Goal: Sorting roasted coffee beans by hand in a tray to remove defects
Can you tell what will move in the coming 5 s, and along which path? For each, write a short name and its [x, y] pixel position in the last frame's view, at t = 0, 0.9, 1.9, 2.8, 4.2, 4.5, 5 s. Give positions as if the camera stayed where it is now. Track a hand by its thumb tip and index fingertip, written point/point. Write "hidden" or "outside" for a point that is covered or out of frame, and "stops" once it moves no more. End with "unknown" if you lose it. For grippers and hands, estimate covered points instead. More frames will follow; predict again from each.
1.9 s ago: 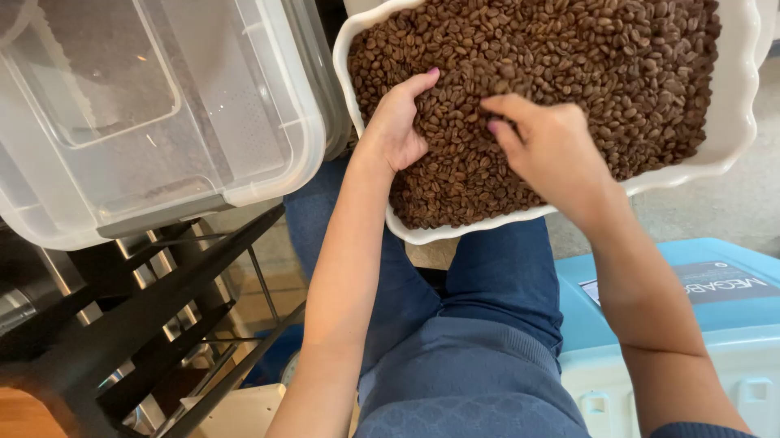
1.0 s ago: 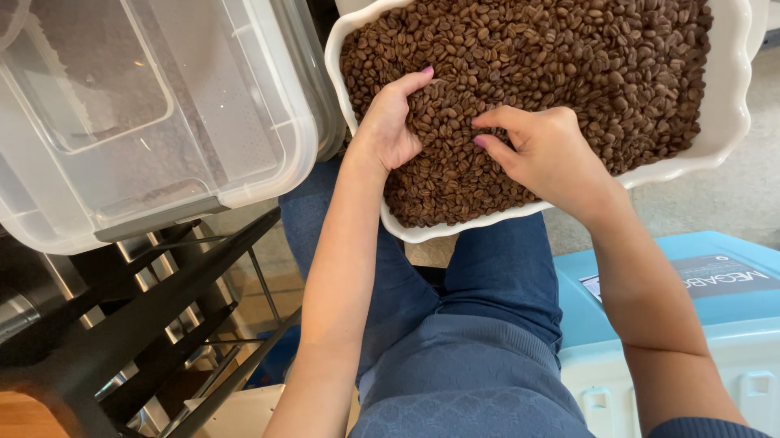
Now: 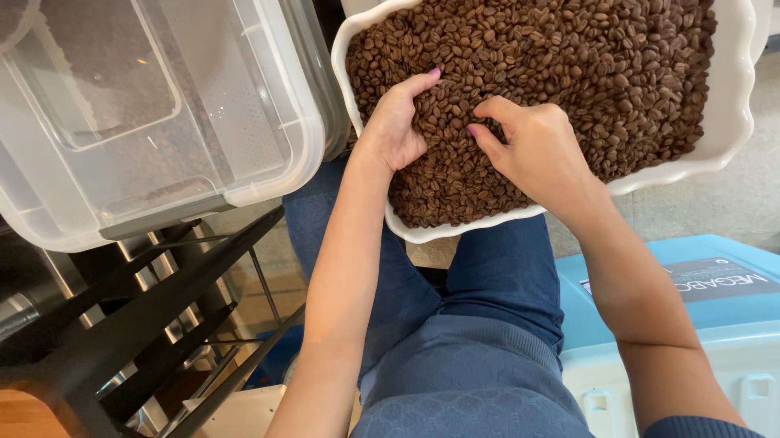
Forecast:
left hand: [440, 72]/[457, 72] [438, 69]/[482, 81] [441, 82]/[485, 83] [439, 80]/[478, 80] [435, 74]/[474, 80] [425, 82]/[459, 64] [452, 56]/[456, 55]
right hand: [472, 128]/[479, 115] [543, 110]/[531, 123] [512, 92]/[509, 97] [475, 113]/[480, 101] outside outside [562, 55]/[556, 76]

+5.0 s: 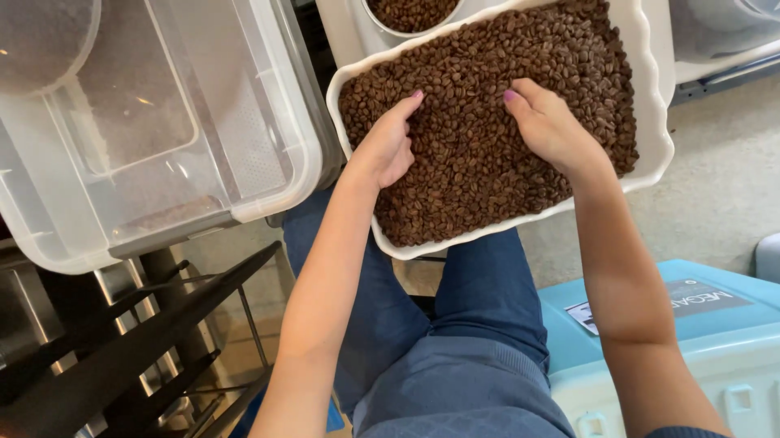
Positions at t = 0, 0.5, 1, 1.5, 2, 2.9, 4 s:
left hand: [421, 94]/[426, 96] [431, 74]/[450, 86] [433, 90]/[447, 96] [434, 95]/[443, 100] stops
right hand: [508, 93]/[507, 110] [492, 98]/[483, 85] [496, 108]/[484, 90] [509, 112]/[491, 102] [514, 125]/[510, 125] [520, 125]/[517, 124] [463, 138]/[462, 126]

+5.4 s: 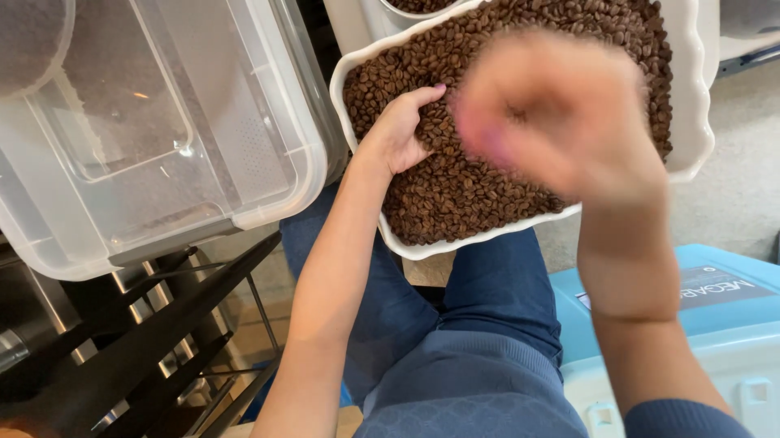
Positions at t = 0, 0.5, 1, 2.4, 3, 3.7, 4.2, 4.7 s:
left hand: [446, 85]/[454, 95] [445, 87]/[456, 95] [443, 91]/[453, 94] [464, 80]/[484, 87] [462, 85]/[480, 88] [461, 86]/[479, 90] stops

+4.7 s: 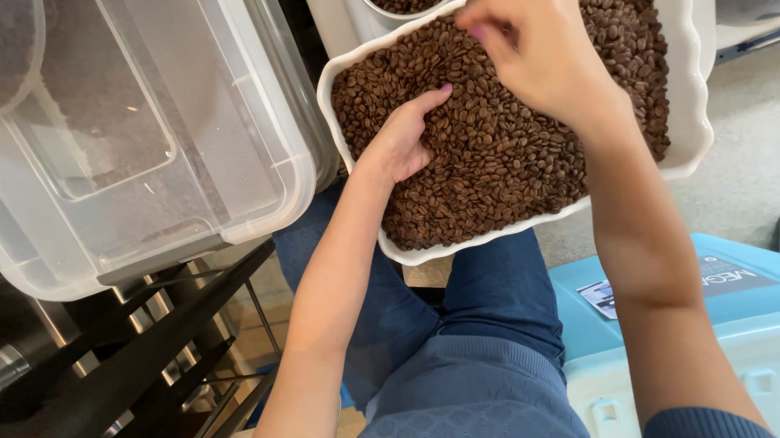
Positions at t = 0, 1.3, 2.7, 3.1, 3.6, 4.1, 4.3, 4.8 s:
right hand: [477, 24]/[462, 25] [535, 39]/[518, 33] [570, 92]/[568, 98] [578, 98]/[568, 80] [491, 131]/[482, 107] [518, 101]/[499, 72] [519, 122]/[501, 101] [562, 103]/[542, 90]

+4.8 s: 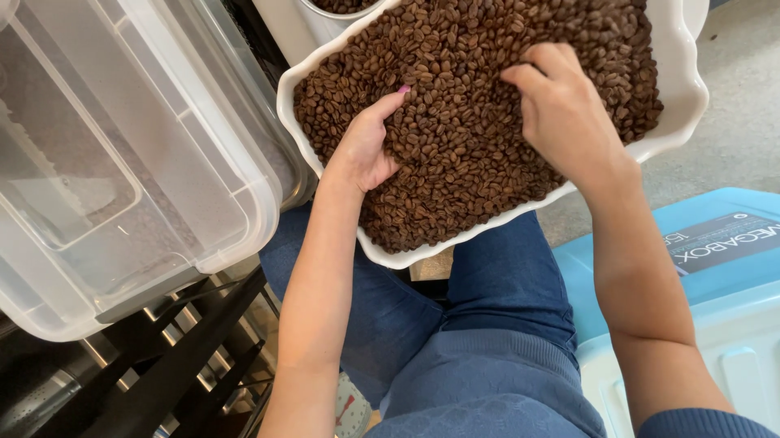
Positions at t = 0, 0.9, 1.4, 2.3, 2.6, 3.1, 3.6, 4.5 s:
right hand: [529, 82]/[506, 71] [502, 75]/[494, 67] outside [513, 48]/[517, 61] [553, 28]/[540, 32] [561, 54]/[528, 59] [480, 88]/[475, 78] [527, 59]/[529, 71]

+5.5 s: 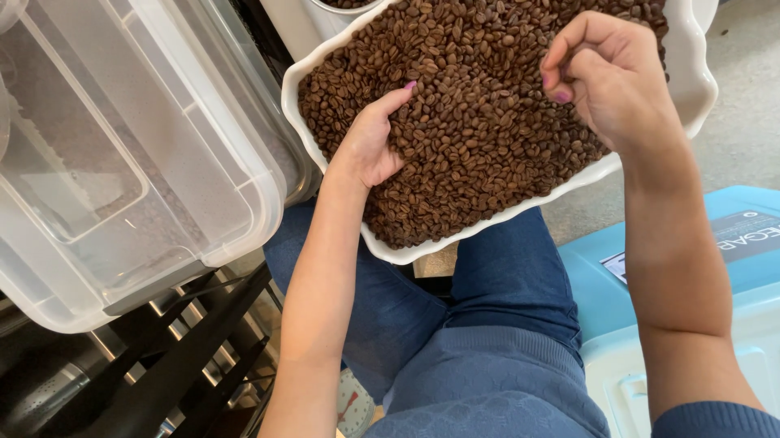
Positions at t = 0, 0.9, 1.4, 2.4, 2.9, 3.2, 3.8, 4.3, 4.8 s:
right hand: [569, 77]/[551, 70] [491, 109]/[490, 92] [535, 65]/[523, 69] [543, 101]/[514, 111] [477, 150]/[460, 145] [477, 146]/[465, 145] [450, 120]/[430, 118] [432, 122]/[421, 116] [480, 108]/[472, 120]

